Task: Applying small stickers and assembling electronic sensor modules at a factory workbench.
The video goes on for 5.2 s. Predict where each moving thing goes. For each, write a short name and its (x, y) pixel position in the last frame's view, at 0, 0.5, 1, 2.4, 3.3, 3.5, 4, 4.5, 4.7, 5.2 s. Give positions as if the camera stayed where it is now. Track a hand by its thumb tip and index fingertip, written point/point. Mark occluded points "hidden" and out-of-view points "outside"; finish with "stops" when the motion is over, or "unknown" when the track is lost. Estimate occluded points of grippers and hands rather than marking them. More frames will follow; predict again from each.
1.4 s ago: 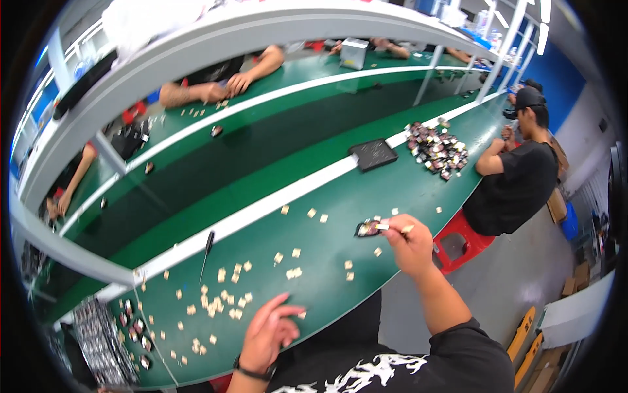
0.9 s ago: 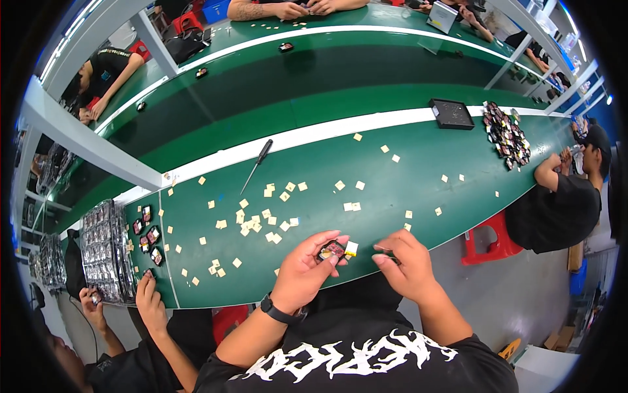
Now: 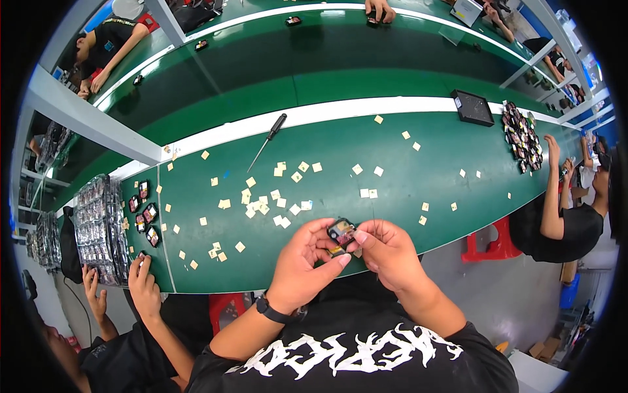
small black sensor module: (341, 234) (329, 240) (332, 245) (328, 258) (338, 240) (335, 241) (333, 243) (335, 244) (336, 245) (333, 235)
thin metal tweezers: hidden (371, 229) (352, 249) (335, 264) (354, 244) (358, 240) (357, 246) hidden hidden hidden
small yellow sticker backing: hidden (334, 235) (336, 242) (324, 269) hidden hidden hidden hidden hidden hidden
left hand: (347, 257)/(342, 226) (335, 245)/(334, 229) (334, 253)/(337, 233) (341, 264)/(333, 231) (335, 249)/(340, 233) (332, 247)/(335, 242) (332, 250)/(332, 246) (333, 255)/(336, 246) (333, 256)/(337, 247) (329, 241)/(334, 233)
right hand: (357, 236)/(351, 239) (373, 239)/(367, 231) (361, 256)/(365, 251) (341, 265)/(335, 259) (353, 245)/(355, 243) (352, 244)/(352, 245) (345, 248)/(345, 247) (341, 241)/(349, 239) (339, 247)/(345, 239) (340, 258)/(340, 232)

